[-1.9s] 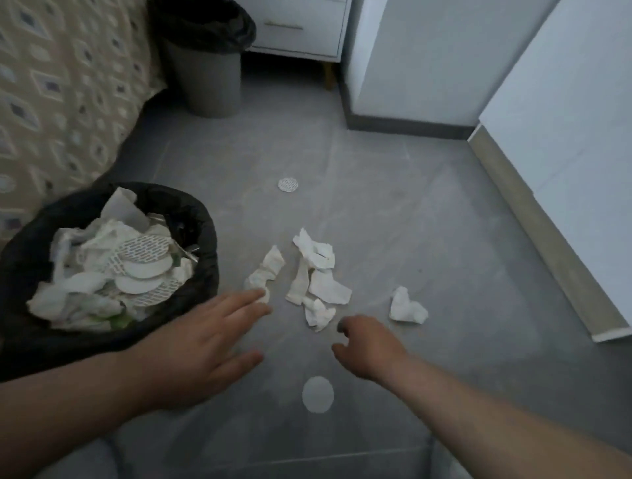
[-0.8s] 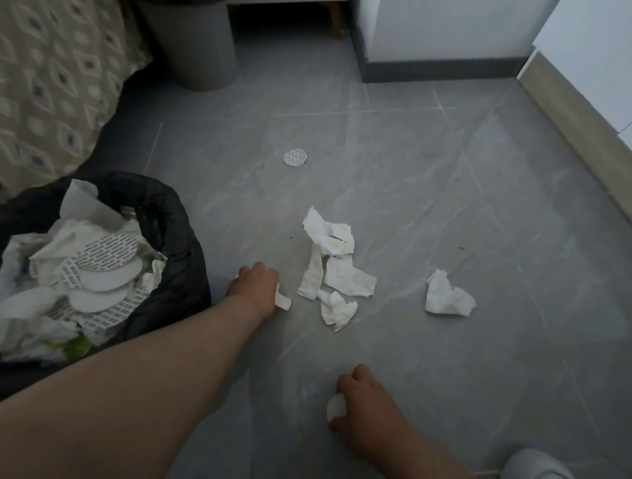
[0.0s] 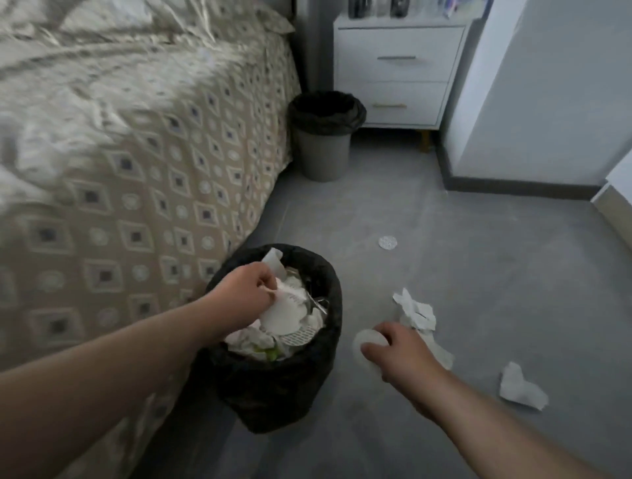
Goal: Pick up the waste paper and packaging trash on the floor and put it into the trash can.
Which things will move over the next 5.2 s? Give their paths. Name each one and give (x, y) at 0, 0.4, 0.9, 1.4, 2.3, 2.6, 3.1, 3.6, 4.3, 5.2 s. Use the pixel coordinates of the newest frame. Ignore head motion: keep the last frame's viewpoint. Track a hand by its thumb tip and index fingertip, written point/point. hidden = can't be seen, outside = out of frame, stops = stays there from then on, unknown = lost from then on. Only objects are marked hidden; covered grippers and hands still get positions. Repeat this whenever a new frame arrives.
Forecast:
small crumpled white tissue: (283, 307) (256, 287) (251, 290) hidden hidden hidden hidden hidden hidden hidden
plain white round pad: (368, 347) (338, 313) (288, 300) stops
long white tissue with paper strip: (415, 311) (415, 311) (415, 311) (415, 311) (415, 311) (419, 309) (427, 318) (414, 231) (260, 280) (290, 269)
folded white tissue: (521, 388) (521, 388) (521, 388) (521, 388) (521, 388) (513, 389) (473, 328) (444, 273) (341, 245) (266, 292)
left hand: (269, 293)/(275, 292) (252, 304)/(247, 279) (243, 320)/(236, 299) (353, 296)/(341, 269) (451, 284)/(429, 274) (437, 320)/(432, 288) (419, 308)/(417, 310) (413, 229)/(415, 229) (266, 281)/(265, 281) (437, 282)/(423, 277)
right hand: (363, 347)/(365, 347) (340, 314)/(336, 305) (295, 294)/(304, 282) (515, 331)/(501, 317) (501, 306)/(496, 299) (508, 375)/(483, 350) (477, 318)/(468, 312) (444, 265)/(442, 269) (331, 230)/(331, 230) (394, 240)/(389, 245)

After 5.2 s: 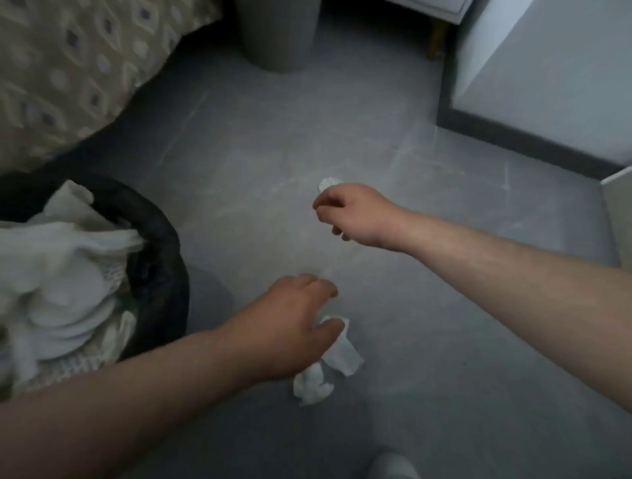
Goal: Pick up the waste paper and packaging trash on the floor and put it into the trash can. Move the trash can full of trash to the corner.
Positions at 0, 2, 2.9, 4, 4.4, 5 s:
plain white round pad: (71, 288) (71, 288) (71, 288) (71, 288) (71, 288) (42, 244)
bunch of white tissue scraps: (328, 363) (308, 293) outside (8, 265) (8, 265) (32, 209)
round pad with printed pattern: (329, 185) (334, 219) (207, 140) (115, 275) (109, 274) (84, 218)
black-lined trash can full of paper: (84, 281) (84, 281) (84, 281) (84, 281) (97, 309) (96, 273)
left hand: (351, 318)/(341, 284) (329, 292)/(322, 294) outside outside unknown
right hand: (319, 206)/(311, 210) (335, 220)/(329, 207) (180, 127)/(203, 137) (117, 263)/(126, 265) (140, 201)/(107, 210) (144, 177)/(92, 190)

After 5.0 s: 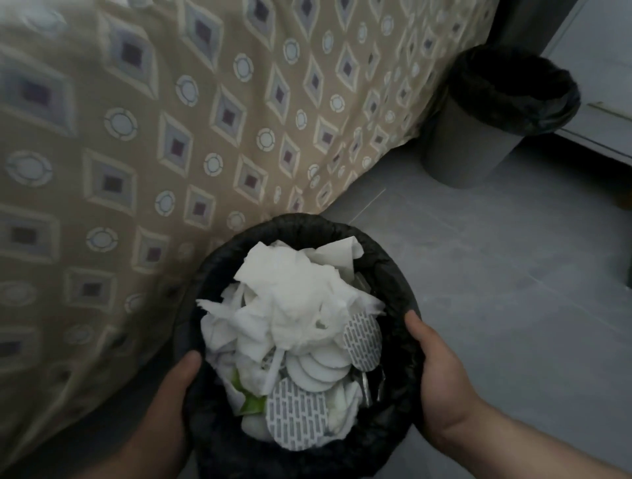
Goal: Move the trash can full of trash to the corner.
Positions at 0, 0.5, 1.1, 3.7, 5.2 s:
black-lined trash can full of paper: (298, 348) outside hidden hidden hidden

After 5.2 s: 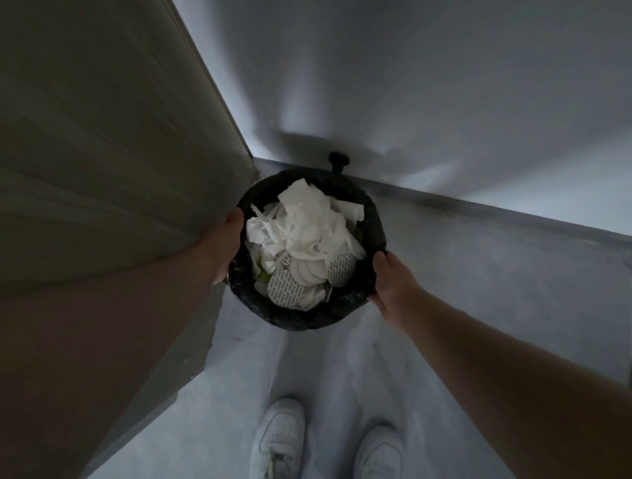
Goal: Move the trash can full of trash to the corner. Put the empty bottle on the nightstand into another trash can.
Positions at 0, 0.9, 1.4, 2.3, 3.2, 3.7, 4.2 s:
bunch of white tissue scraps: (308, 217) (305, 239) (305, 239) hidden hidden hidden hidden
black-lined trash can full of paper: (306, 249) (297, 263) (297, 263) hidden hidden hidden hidden

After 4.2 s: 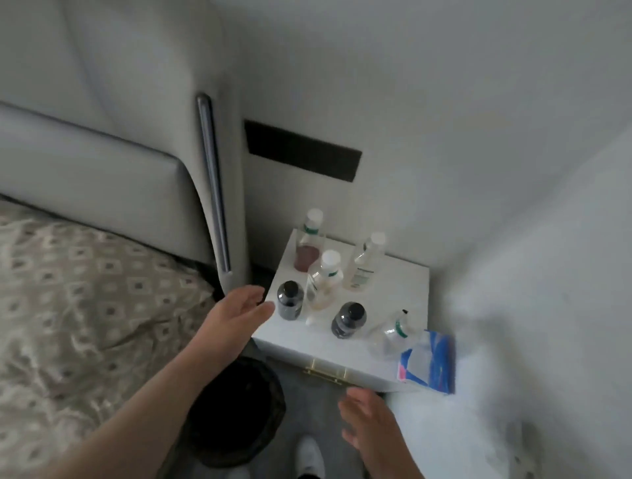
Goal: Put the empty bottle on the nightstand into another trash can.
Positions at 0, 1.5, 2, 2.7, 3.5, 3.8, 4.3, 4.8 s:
small dark bottle with black cap: (289, 300) (213, 387) (224, 385) hidden hidden hidden hidden hidden
tiny clear bottle with white cap: (312, 318) (242, 390) (248, 387) (245, 392) hidden hidden hidden hidden
clear bottle with yellowish residue: (324, 279) (324, 279) (324, 279) (324, 279) (324, 279) (324, 279) (329, 269) (234, 304)
small dark labeled bottle with black cap: (348, 320) (348, 320) (348, 320) (348, 320) (348, 320) (348, 320) (350, 319) (313, 337)
left hand: (277, 303)/(272, 292) (218, 381)/(209, 380) (225, 389)/(217, 390) (199, 415)/(188, 400) (213, 369)/(212, 352) (294, 312)/(285, 287) (341, 287)/(325, 251) (254, 321)/(230, 290)
right hand: (333, 401)/(337, 393) (237, 384)/(238, 395) (244, 379)/(245, 389) (239, 392)/(239, 399) (261, 373)/(255, 373) (316, 350)/(323, 350) (329, 323)/(359, 309) (296, 351)/(312, 330)

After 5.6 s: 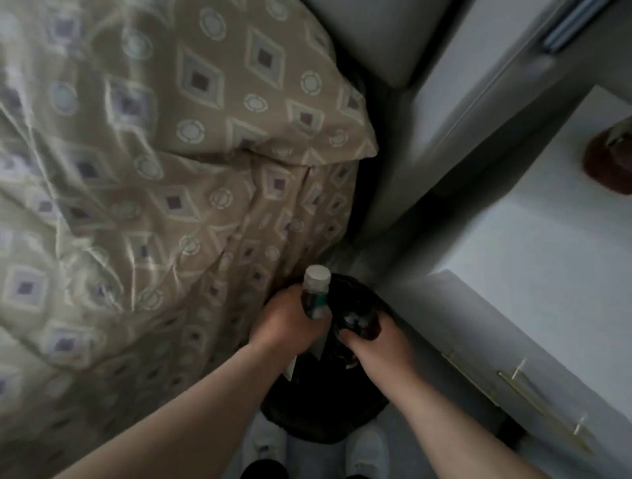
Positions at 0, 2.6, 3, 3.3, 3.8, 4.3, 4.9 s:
clear bottle with yellowish residue: (312, 311) (576, 408) (576, 408) (576, 408) hidden hidden hidden
clear bottle with reddish residue: (610, 158) outside (518, 154) (424, 181) (308, 270) (300, 331) (296, 331)
empty clear bottle with green neck band: outside outside outside outside (482, 348) (350, 338) (342, 333)
left hand: (329, 316)/(316, 301) outside unknown

